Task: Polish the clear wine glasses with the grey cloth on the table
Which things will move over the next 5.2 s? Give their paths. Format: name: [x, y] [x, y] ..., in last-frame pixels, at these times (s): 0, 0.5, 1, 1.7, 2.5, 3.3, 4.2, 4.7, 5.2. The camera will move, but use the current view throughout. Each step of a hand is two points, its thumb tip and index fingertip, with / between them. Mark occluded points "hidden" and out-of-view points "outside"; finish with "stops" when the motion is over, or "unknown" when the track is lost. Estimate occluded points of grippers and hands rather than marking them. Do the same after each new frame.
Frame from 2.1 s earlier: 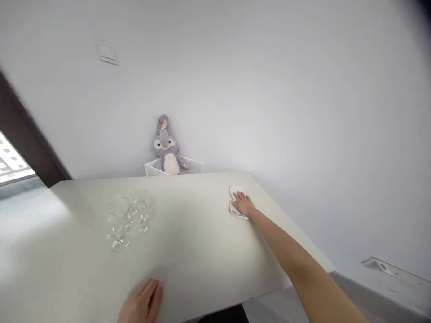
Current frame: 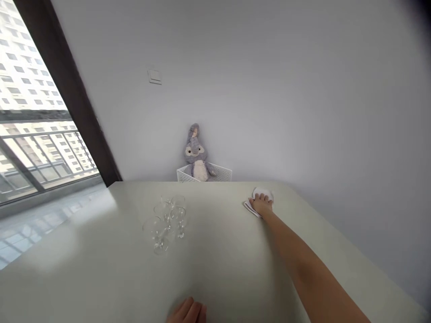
grey cloth: [259, 202] [202, 193] [196, 207] [217, 249] [215, 289] [217, 292] stops
clear wine glass: [179, 220] [179, 220] [179, 220] [179, 220] [179, 220] [179, 220] [179, 220] [180, 221] [189, 235]
right hand: [250, 197]/[257, 195] [195, 192]/[200, 187] [188, 208]/[190, 199] [207, 250]/[209, 233] [202, 302]/[200, 269] [205, 309]/[201, 275] [216, 274]/[208, 274] [221, 270]/[217, 276] [218, 274]/[215, 267]

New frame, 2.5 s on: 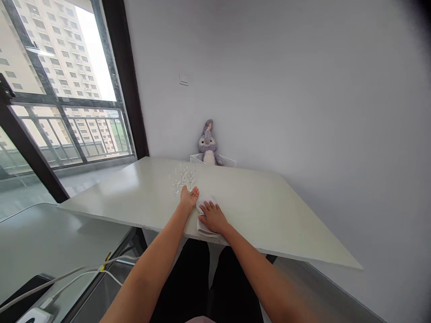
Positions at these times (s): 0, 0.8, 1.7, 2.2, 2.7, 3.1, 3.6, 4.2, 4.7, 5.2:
grey cloth: [208, 215] [209, 216] [210, 215] [210, 215] [210, 215] [209, 226] [238, 218] [242, 220] [213, 216] [210, 235]
clear wine glass: [191, 181] [191, 181] [191, 181] [191, 180] [196, 186] [201, 192] [206, 201] [210, 205] [209, 209] [208, 213]
right hand: [200, 217]/[201, 206] [201, 219]/[201, 207] [210, 204]/[205, 208] [214, 202]/[210, 209] [211, 205]/[210, 205] [206, 220]/[208, 215] [250, 208]/[244, 207] [255, 212]/[248, 209] [218, 213]/[218, 201] [211, 223]/[209, 221]

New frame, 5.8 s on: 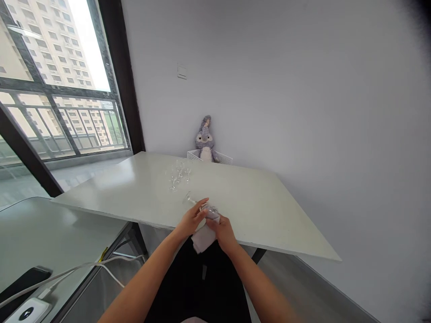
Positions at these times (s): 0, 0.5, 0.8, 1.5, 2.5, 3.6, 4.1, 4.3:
grey cloth: [205, 232] [206, 234] [204, 235] [206, 247] [210, 235] [221, 185] [210, 189] [217, 185]
clear wine glass: [204, 210] [208, 215] [207, 220] [209, 222] [214, 215] [215, 190] [212, 192] [213, 188]
left hand: [207, 210]/[209, 201] [207, 211]/[211, 207] [206, 213]/[211, 209] [208, 225]/[211, 212] [212, 225]/[215, 204] [208, 197]/[211, 194] [205, 197]/[203, 198] [209, 194]/[207, 189]
right hand: [208, 219]/[203, 217] [209, 224]/[206, 222] [202, 235]/[200, 228] [214, 228]/[208, 226] [216, 223]/[212, 221] [229, 188]/[220, 190] [217, 201]/[207, 186] [213, 196]/[216, 176]

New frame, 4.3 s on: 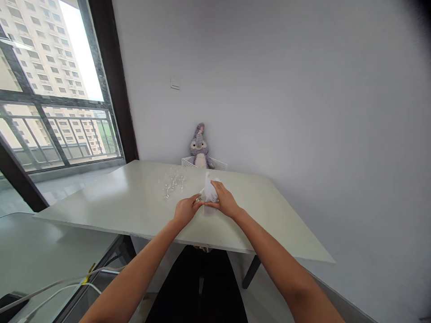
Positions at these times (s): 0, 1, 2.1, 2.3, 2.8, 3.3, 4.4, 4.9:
grey cloth: [210, 192] [205, 217] [205, 216] [204, 215] [195, 209] [216, 212] [197, 222] [198, 218]
clear wine glass: [205, 195] [217, 189] [254, 188] stops
clear wine glass: [166, 188] [166, 188] [166, 188] [166, 188] [165, 188] [195, 198] [195, 205] [194, 205]
left hand: [202, 201]/[200, 196] [211, 206]/[212, 194] [190, 211]/[190, 206] [175, 202]/[170, 197] [157, 187]/[166, 186] [192, 200]/[193, 196] [200, 207]/[199, 197] [198, 211]/[201, 199]
right hand: [206, 202]/[209, 183] [212, 198]/[211, 197] [252, 191]/[253, 191] [246, 192]/[246, 192] [198, 221]/[197, 214] [219, 206]/[216, 201] [200, 213]/[199, 208] [204, 208]/[199, 211]

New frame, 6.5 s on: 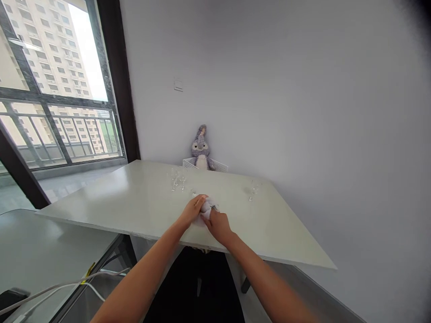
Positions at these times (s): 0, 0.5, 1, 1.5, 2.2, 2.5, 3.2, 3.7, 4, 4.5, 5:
grey cloth: [207, 211] [207, 215] [208, 217] [213, 225] [206, 223] [206, 223] [205, 222] [207, 231] [209, 231] [214, 202] [222, 206]
clear wine glass: [203, 204] [203, 208] [204, 212] [209, 224] [208, 228] [209, 220] [213, 208] [206, 202] [207, 205] [203, 211] [208, 212]
left hand: [205, 198]/[209, 198] [204, 201]/[211, 200] [200, 207]/[205, 201] [201, 228]/[204, 225] [203, 238]/[205, 238] [203, 232]/[206, 232] [202, 227]/[205, 222] [204, 207]/[211, 200] [204, 208]/[210, 197] [204, 207]/[197, 205] [216, 218]/[201, 201]
right hand: [204, 216]/[206, 216] [203, 219]/[205, 221] [206, 223]/[207, 226] [217, 232]/[212, 231] [206, 226]/[208, 226] unknown

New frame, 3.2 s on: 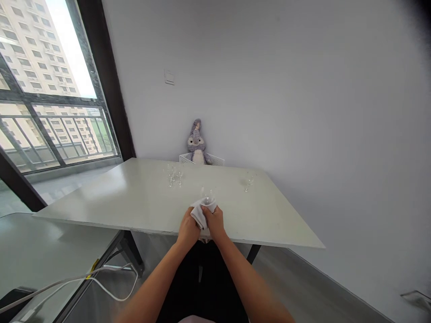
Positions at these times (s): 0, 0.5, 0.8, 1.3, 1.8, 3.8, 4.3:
grey cloth: [202, 213] [204, 220] [205, 220] [210, 194] [218, 196] [202, 199] [201, 201]
clear wine glass: [208, 198] [200, 193] [201, 195] [198, 202] [202, 201] [248, 184] [246, 187]
left hand: [199, 217]/[202, 212] [200, 198]/[206, 191] [199, 199]/[205, 189] [200, 198]/[194, 197] [212, 207]/[196, 192] [195, 205]/[190, 198] [182, 201]/[178, 198]
right hand: [203, 206]/[204, 205] [201, 209]/[200, 212] [202, 212]/[201, 213] [215, 201]/[212, 194] [215, 201]/[216, 194] [248, 192]/[251, 191] [213, 195]/[212, 195]

